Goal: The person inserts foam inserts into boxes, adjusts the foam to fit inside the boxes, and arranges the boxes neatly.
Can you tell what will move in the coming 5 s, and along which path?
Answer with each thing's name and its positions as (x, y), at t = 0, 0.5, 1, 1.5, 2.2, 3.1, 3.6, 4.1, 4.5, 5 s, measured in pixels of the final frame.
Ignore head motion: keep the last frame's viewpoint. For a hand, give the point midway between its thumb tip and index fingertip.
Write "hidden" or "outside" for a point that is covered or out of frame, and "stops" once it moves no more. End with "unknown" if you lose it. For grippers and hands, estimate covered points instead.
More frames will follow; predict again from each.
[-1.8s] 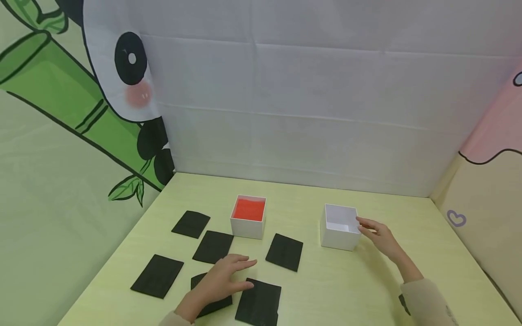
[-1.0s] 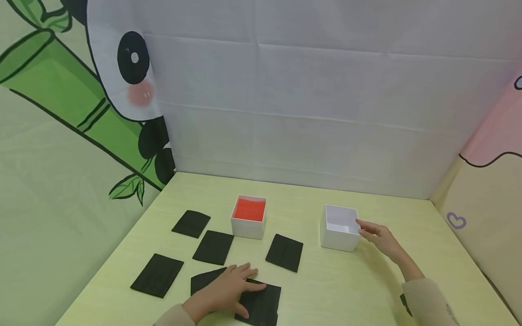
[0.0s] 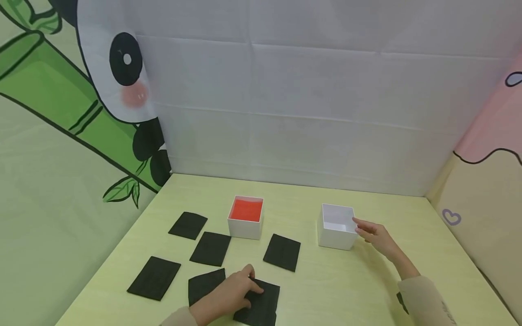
black foam square: (259, 303) (268, 298) (278, 289) (288, 277) (309, 255) (326, 227) (331, 220) (337, 220) stops
left hand: (250, 299) (256, 284) (267, 267) (277, 254) (291, 236) (304, 214) (311, 207) (317, 205) stops

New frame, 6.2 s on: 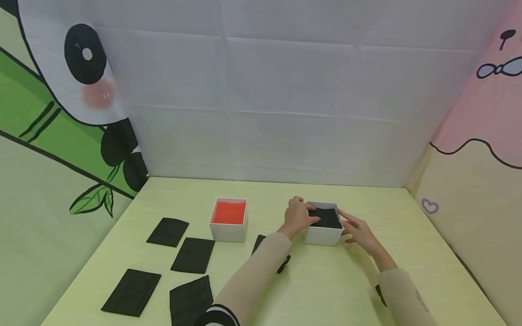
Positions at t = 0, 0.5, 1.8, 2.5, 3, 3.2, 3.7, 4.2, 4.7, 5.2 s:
left hand: (310, 212) (313, 224) (330, 231) (328, 226) (318, 225) (314, 226) (307, 230) (295, 234) (285, 238) (276, 250)

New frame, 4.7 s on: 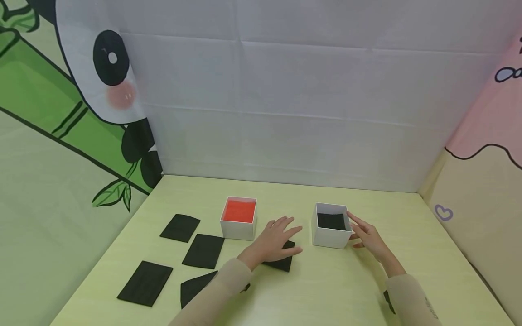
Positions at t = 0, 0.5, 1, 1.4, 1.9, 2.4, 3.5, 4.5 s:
black foam square: (282, 259) (282, 259) (282, 255) (282, 255) (281, 255) (280, 255) (288, 248) (302, 225)
left hand: (294, 238) (285, 249) (274, 255) (272, 256) (272, 256) (272, 255) (278, 239) (286, 214)

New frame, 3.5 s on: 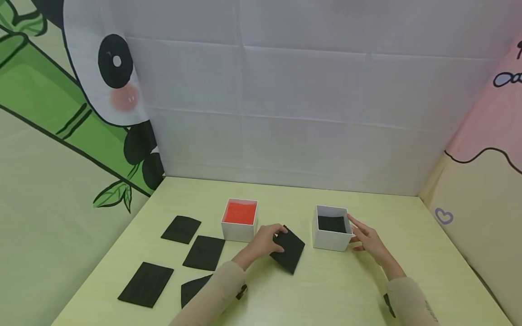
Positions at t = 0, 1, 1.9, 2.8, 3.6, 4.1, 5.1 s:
black foam square: (288, 249) (302, 226) (322, 215) (333, 217) (334, 218) (335, 218) (338, 221)
left hand: (278, 241) (287, 216) (303, 207) (316, 208) (317, 213) (319, 218) (333, 221)

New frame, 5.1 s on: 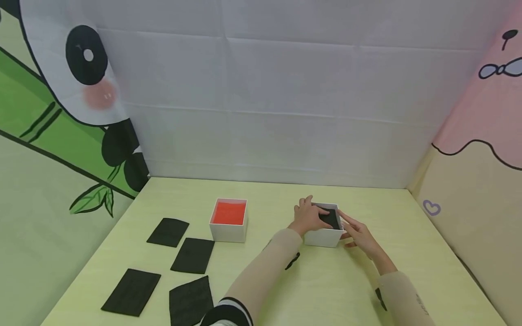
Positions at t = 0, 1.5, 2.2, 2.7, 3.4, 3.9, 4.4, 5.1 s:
left hand: (323, 219) (330, 232) (333, 232) (333, 228) (325, 231) (315, 235) (293, 240) (266, 242)

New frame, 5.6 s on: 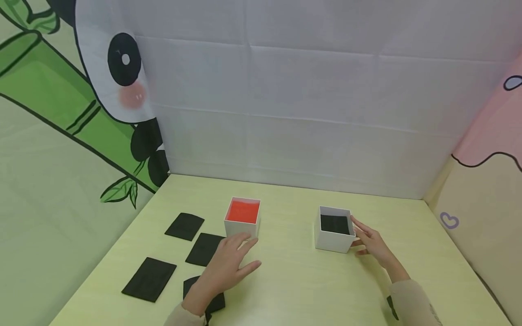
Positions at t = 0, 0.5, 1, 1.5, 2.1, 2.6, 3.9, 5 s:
black foam square: (200, 293) (200, 293) (200, 293) (200, 293) (206, 295) (207, 294) (243, 271) (277, 255)
left hand: (252, 251) (225, 261) (209, 275) (203, 289) (198, 294) (198, 284) (233, 251) (264, 243)

